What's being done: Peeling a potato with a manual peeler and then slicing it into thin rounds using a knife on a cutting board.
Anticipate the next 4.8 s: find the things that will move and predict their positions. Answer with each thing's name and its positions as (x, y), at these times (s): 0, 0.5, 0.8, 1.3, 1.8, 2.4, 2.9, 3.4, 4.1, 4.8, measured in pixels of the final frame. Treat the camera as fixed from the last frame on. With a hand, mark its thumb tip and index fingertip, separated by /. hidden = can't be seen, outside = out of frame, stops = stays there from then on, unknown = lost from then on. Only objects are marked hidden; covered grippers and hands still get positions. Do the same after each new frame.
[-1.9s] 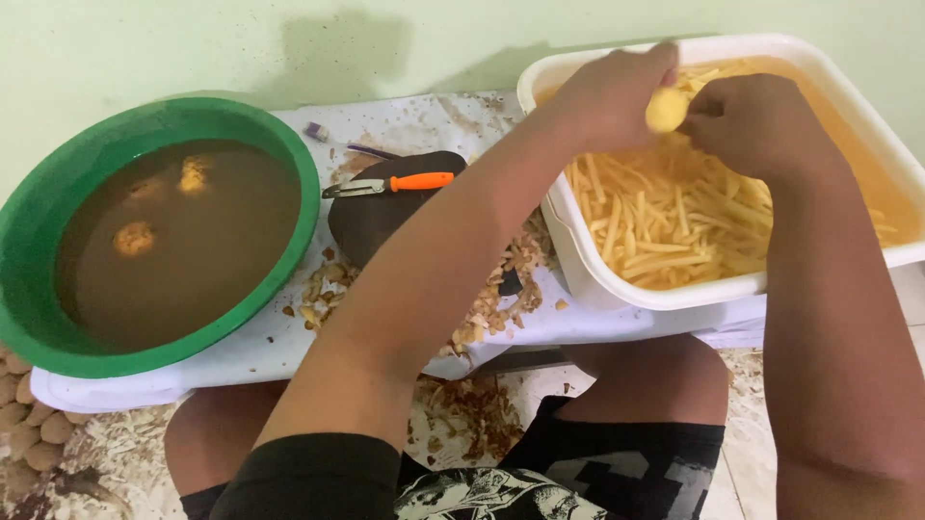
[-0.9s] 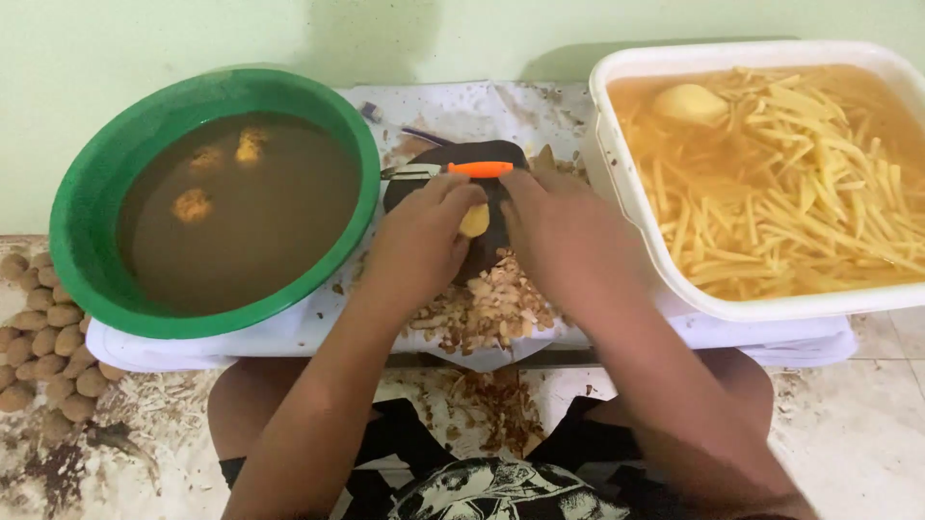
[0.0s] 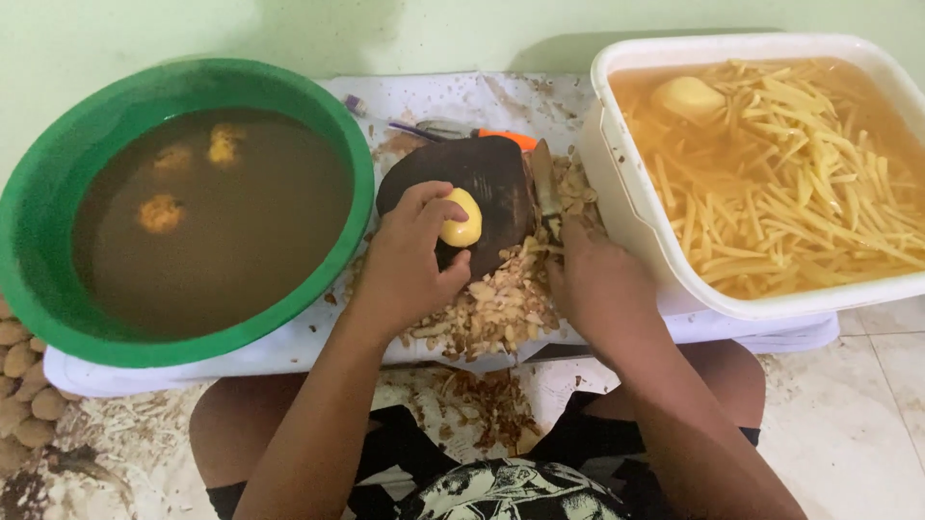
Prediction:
peeled yellow potato: (460, 218) (457, 217) (458, 217) (464, 218) (491, 206) (476, 215) (469, 215) (471, 214) (461, 213) (453, 226)
black-handled knife: (549, 205) (552, 199) (568, 152) (543, 204) (530, 203) (519, 225) (507, 240) (503, 238) (487, 236) (483, 236)
left hand: (461, 255)/(459, 221) (452, 252)/(459, 222) (460, 250)/(458, 218) (472, 243)/(459, 200) (477, 243)/(470, 197) (479, 239)/(474, 205) (475, 244)/(461, 212) (474, 244)/(462, 208) (468, 242)/(451, 199) (456, 248)/(449, 211)
right hand: (556, 264)/(571, 264) (566, 248)/(577, 219) (582, 232)/(582, 163) (559, 248)/(559, 219) (553, 280)/(556, 215) (549, 295)/(541, 239) (542, 315)/(533, 260) (536, 313)/(528, 259) (513, 293)/(503, 248) (521, 302)/(509, 261)

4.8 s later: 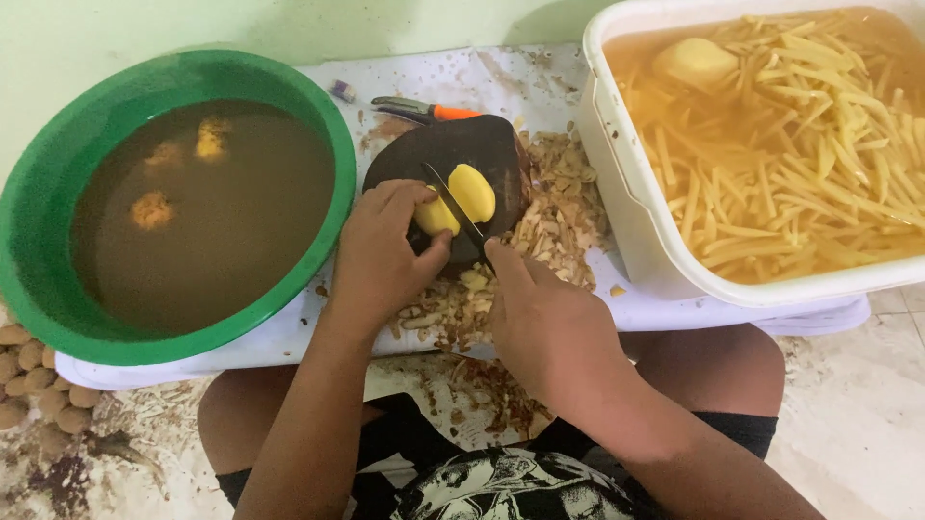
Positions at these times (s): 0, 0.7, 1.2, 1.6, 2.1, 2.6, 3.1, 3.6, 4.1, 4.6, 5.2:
black-handled knife: (465, 222) (464, 234) (469, 216) (461, 223) (467, 235) (454, 234) (454, 219) (455, 224) (460, 234) (454, 240) (452, 215)
left hand: (443, 235)/(432, 197) (444, 234)/(433, 196) (443, 232)/(432, 199) (442, 232)/(431, 200) (440, 234)/(428, 201) (436, 232)/(427, 204) (442, 232)/(429, 201) (440, 230)/(427, 203) (435, 231)/(425, 205) (437, 228)/(421, 209) (437, 229)/(420, 212)
right hand: (506, 290)/(495, 247) (501, 310)/(488, 270) (507, 283)/(498, 251) (500, 290)/(496, 272) (507, 319)/(493, 266) (492, 309)/(472, 258) (487, 283)/(473, 232) (493, 293)/(485, 251) (507, 320)/(488, 260) (482, 311)/(471, 264) (490, 285)/(479, 230)

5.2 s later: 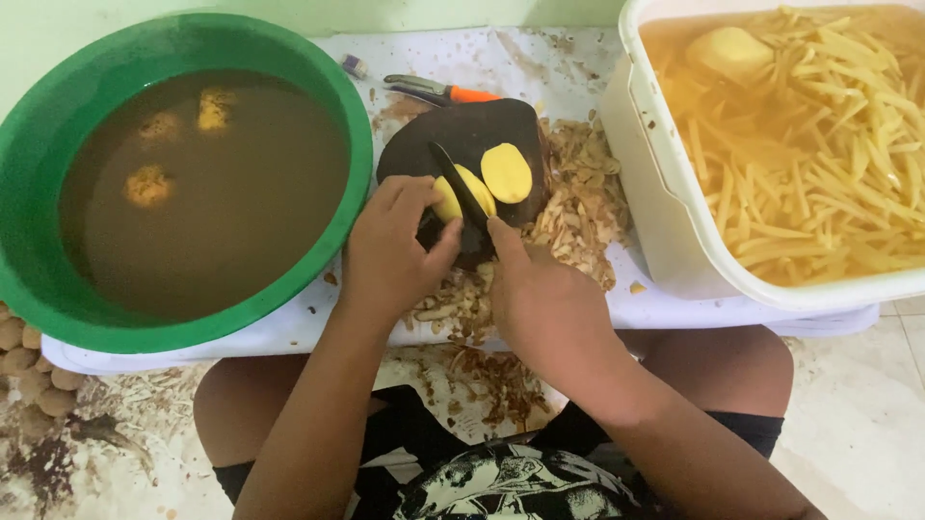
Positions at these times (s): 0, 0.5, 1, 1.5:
black-handled knife: (471, 207) (478, 220) (477, 223) (468, 225)
right hand: (509, 281)/(499, 224) (521, 302)/(510, 242) (524, 315)/(505, 243) (511, 305)/(489, 247)

